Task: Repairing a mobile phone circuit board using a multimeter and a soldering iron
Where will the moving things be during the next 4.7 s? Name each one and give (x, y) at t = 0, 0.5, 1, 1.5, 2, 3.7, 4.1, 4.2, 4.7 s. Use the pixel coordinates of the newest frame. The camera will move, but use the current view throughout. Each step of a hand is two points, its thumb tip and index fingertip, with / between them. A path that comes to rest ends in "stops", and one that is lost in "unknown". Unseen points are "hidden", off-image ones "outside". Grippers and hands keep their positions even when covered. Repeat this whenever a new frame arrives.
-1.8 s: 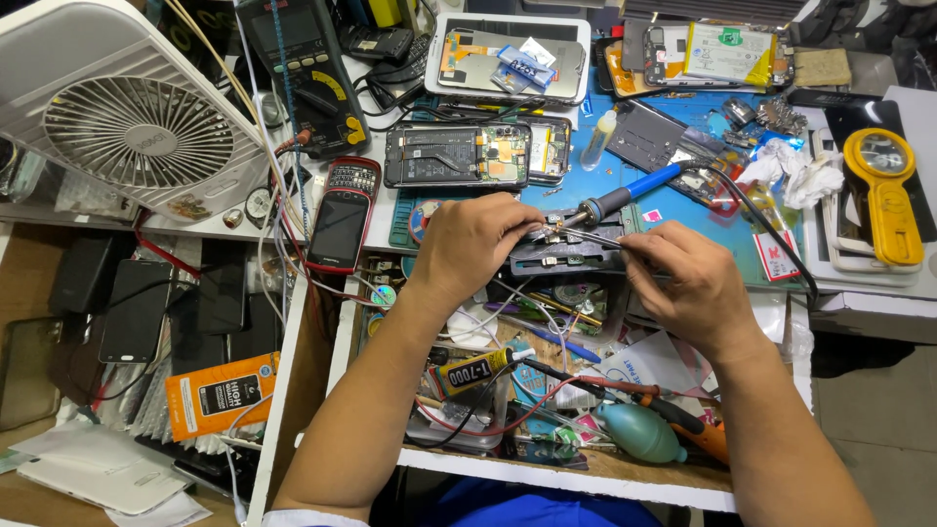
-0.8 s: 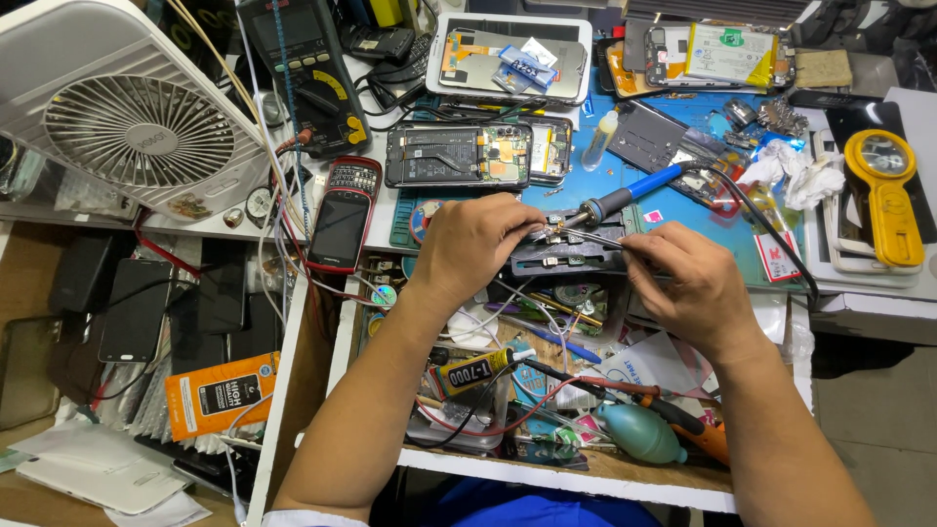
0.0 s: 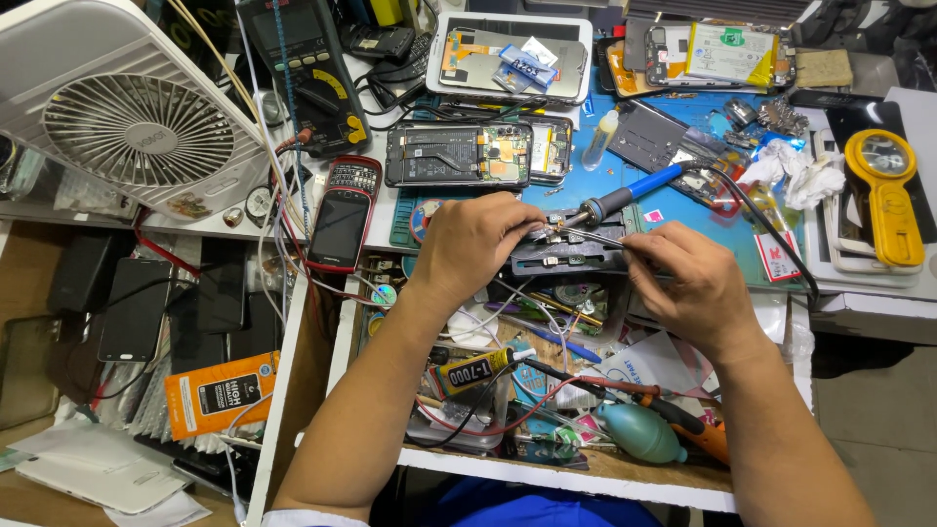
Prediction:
yellow magnifying glass: (889, 192) (889, 192) (889, 192) (889, 192) (889, 192) (883, 181) (890, 183) (744, 249) (648, 272)
metal tweezers: (615, 243) (624, 242) (653, 244) (673, 248) (745, 231) (704, 239) stops
tiny circuit board: (553, 222) (554, 218) (552, 218) (552, 217) (546, 198) (585, 220) (587, 225) (592, 226) hidden
left hand: (534, 222)/(540, 223) (535, 219)/(541, 216) (533, 219)/(537, 216) (535, 215)/(534, 212) (537, 207)/(532, 199) (576, 230)/(572, 222) (578, 234)/(577, 225) (580, 234)/(579, 226) (572, 238)/(575, 225)
right hand: (621, 252)/(622, 244) (630, 247)/(631, 241) (670, 261)/(662, 243) (687, 261)/(679, 246) (753, 248)/(743, 221) (871, 196)/(903, 178) (836, 218)/(884, 193) (745, 260)/(785, 232) (657, 293)/(686, 261)

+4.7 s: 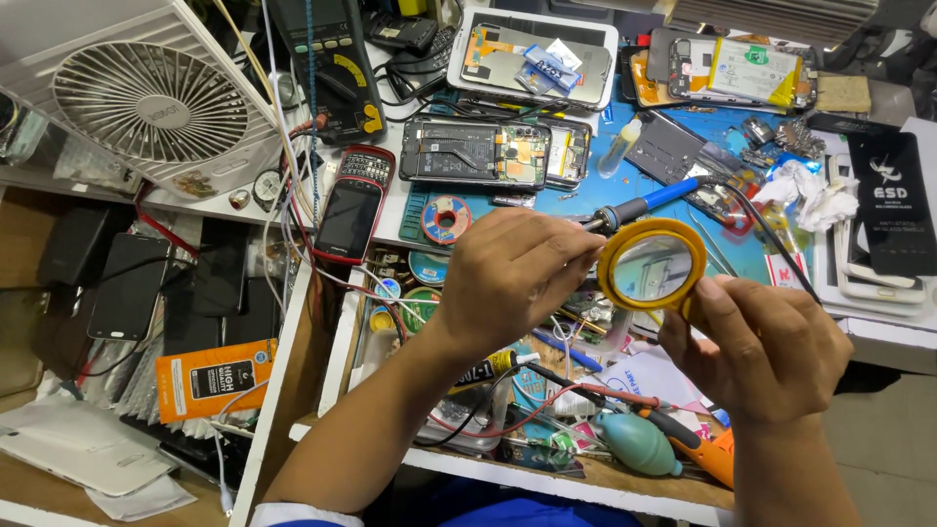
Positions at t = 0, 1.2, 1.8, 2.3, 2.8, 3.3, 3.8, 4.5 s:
blue soldering iron: (646, 202) (646, 202) (646, 202) (646, 202) (646, 202) (629, 212) (706, 195) outside
yellow magnifying glass: (678, 296) (672, 303) (671, 304) (697, 286) (895, 221) (904, 232) stops
left hand: (593, 253)/(598, 240) (594, 251)/(600, 240) (593, 254)/(600, 242) (596, 248)/(596, 239) (572, 222)/(571, 215) (546, 201)/(545, 193) (529, 196)/(522, 191) (584, 239)/(578, 233)
right hand: (673, 313)/(706, 284) (669, 318)/(697, 288) (667, 320)/(697, 289) (704, 282)/(729, 265) (885, 227)/(909, 217) (685, 221)/(641, 191) (739, 217)/(729, 196) outside

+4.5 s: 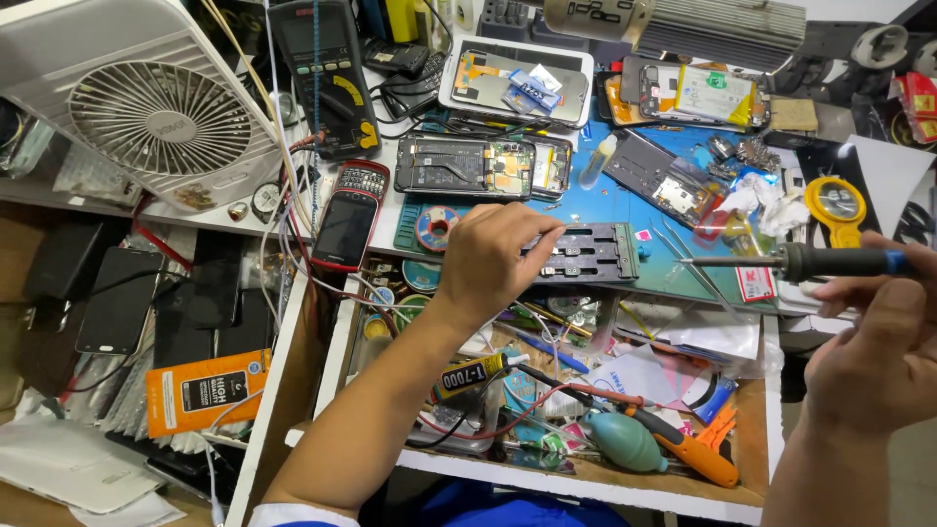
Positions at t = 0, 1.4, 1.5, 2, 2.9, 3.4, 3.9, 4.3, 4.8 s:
blue soldering iron: (871, 262) (816, 265) (809, 269) (738, 257) (746, 269) (748, 272) (750, 270) (770, 291) (724, 315)
tiny circuit board: hidden (577, 246) (577, 246) (577, 246) (577, 246) (577, 246) (580, 246) (594, 263) (595, 254)
thin white wire: hidden hidden hidden (512, 299) (533, 262) (560, 256) (576, 249) (593, 263) (597, 258)
left hand: (567, 240)/(561, 234) (559, 262)/(555, 245) (555, 286)/(545, 254) (538, 287)/(532, 278) (551, 267)/(544, 254) (561, 257)/(558, 248) (572, 255)/(569, 250) (588, 266)/(582, 271) (590, 268)/(581, 274)
right hand: (894, 273)/(883, 278) (793, 269)/(832, 283) (785, 270)/(820, 291) (748, 285)/(735, 245) (719, 274)/(730, 258) (711, 278)/(730, 265) (716, 275)/(733, 264) (735, 296)/(747, 276) (684, 321)/(701, 320)

